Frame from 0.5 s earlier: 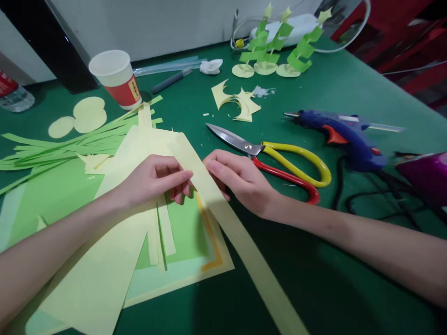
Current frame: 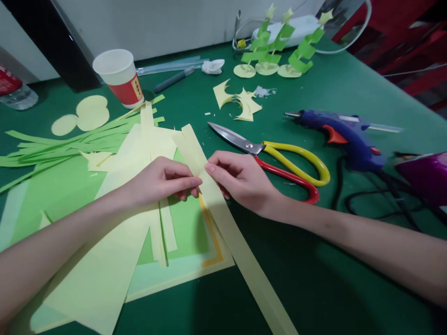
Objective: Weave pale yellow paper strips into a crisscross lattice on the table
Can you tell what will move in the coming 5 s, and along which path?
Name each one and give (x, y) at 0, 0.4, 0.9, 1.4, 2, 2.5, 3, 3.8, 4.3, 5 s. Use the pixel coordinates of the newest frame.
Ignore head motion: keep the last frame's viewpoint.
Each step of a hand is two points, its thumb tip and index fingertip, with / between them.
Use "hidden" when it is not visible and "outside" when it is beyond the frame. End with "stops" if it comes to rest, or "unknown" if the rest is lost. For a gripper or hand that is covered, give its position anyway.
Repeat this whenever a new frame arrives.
pale yellow paper strip, split lengthwise: (230, 231) (229, 222) (215, 205) (212, 208) (200, 211) (199, 199) (200, 194) (201, 188) (200, 184) (199, 181)
left hand: (202, 185)/(199, 199) (200, 181)/(199, 193) (202, 185)/(197, 199) (200, 183)/(194, 200) (199, 184)/(190, 204) (197, 172)/(191, 189) (199, 175)/(191, 193) (199, 178)/(185, 197) (199, 183)/(190, 195) (196, 178)/(194, 190)
right hand: (206, 167)/(212, 183) (208, 157)/(213, 172) (203, 171)/(213, 182) (202, 171)/(213, 182) (202, 180)/(221, 194) (199, 171)/(214, 184) (202, 166)/(214, 178) (203, 171)/(216, 185) (203, 171)/(212, 180) (203, 170)/(212, 181)

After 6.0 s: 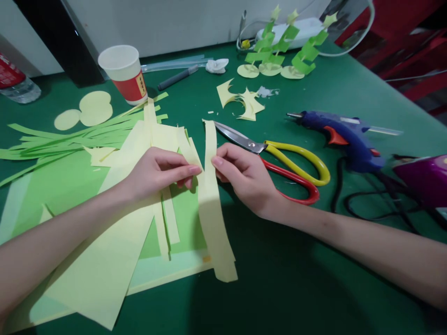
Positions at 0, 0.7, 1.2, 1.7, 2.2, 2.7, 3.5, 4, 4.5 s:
pale yellow paper strip, split lengthwise: (208, 172) (199, 163) (200, 159) (199, 153) (206, 146) (196, 145) (197, 139) (197, 139) (214, 128)
left hand: (203, 174)/(196, 187) (202, 184)/(197, 195) (203, 178)/(196, 187) (201, 174)/(197, 184) (204, 177)/(200, 189) (200, 170)/(196, 181) (204, 169)/(198, 178) (202, 166)/(199, 176) (202, 170)/(197, 180)
right hand: (209, 160)/(217, 174) (205, 170)/(214, 182) (203, 169)/(214, 179) (204, 169)/(213, 176) (207, 165)/(218, 175) (205, 169)/(214, 177) (205, 168)/(215, 178) (207, 164)/(213, 172) (214, 156)/(220, 171)

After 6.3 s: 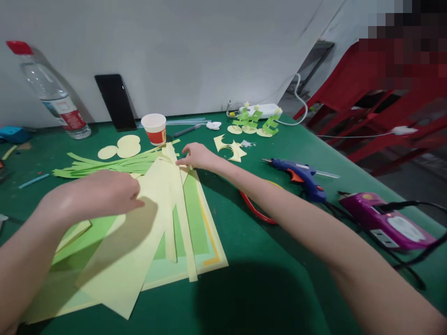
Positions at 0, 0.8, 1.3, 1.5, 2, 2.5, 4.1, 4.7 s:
pale yellow paper strip, split lengthwise: (182, 209) (190, 221) stops
wide pale yellow paper sheet: (133, 233) (133, 235) (112, 170) (122, 157) (154, 110) (200, 209) (177, 236) (183, 240)
left hand: (144, 205)/(118, 213) (148, 195)/(129, 193) (114, 149)/(105, 156) unknown
right hand: (175, 163)/(176, 161) (184, 200)/(178, 205) (183, 195)/(176, 201) (175, 179)/(168, 172) (171, 155)/(173, 159) (220, 159)/(213, 148) (238, 184)/(228, 174) (238, 189)/(231, 187)

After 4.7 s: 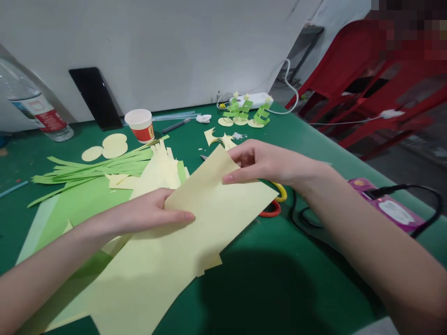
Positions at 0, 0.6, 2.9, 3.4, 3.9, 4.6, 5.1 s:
wide pale yellow paper sheet: (171, 244) (155, 266) (137, 258) (137, 255) (143, 249) (163, 287) (170, 285)
left hand: (199, 218)/(200, 217) (211, 215)/(221, 215) unknown
right hand: (225, 187)/(218, 185) (222, 193)/(201, 201) (187, 219)/(192, 218) (188, 216)/(194, 218) (202, 186)/(210, 200) (199, 221)/(202, 233) (221, 221)/(228, 237)

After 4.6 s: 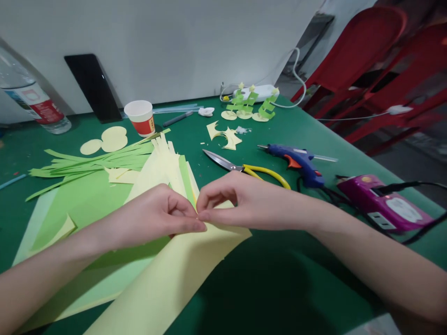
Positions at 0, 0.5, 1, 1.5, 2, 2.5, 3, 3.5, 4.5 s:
wide pale yellow paper sheet: (164, 284) (172, 282) (181, 278) (188, 252) (230, 226) (171, 262) (196, 241) (185, 249) (174, 256)
left hand: (203, 232)/(171, 231) (211, 237)/(181, 240) (216, 236)/(183, 235) (190, 233)/(167, 242) (125, 257)/(116, 274) (240, 214)/(237, 222) (219, 224)/(190, 227) (207, 221)/(181, 239) (205, 225)/(173, 239)
right hand: (202, 217)/(205, 229) (225, 217)/(232, 233) (229, 209)/(224, 217) (276, 189)/(281, 201) (303, 177)/(304, 187) (240, 214)/(243, 227) (267, 194)/(272, 204) (222, 207)/(217, 211) (259, 207)/(261, 216)

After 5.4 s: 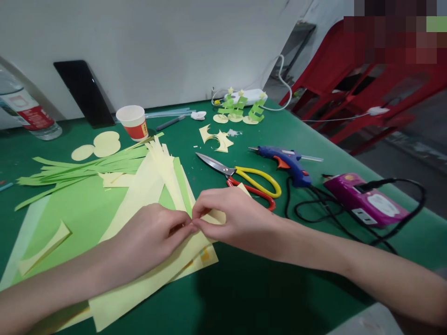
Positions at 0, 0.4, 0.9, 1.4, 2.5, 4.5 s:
wide pale yellow paper sheet: (175, 261) (169, 261) (168, 247) (193, 223) (254, 208) (203, 213)
left hand: (192, 225)/(183, 244) (187, 227)/(176, 243) (181, 222)/(164, 241) (181, 219)/(191, 221) (146, 189)/(144, 193) (171, 211)/(197, 204)
right hand: (199, 221)/(198, 228) (222, 208)/(223, 215) (268, 162)/(272, 169) (204, 213)/(213, 228) (266, 188)/(262, 197) unknown

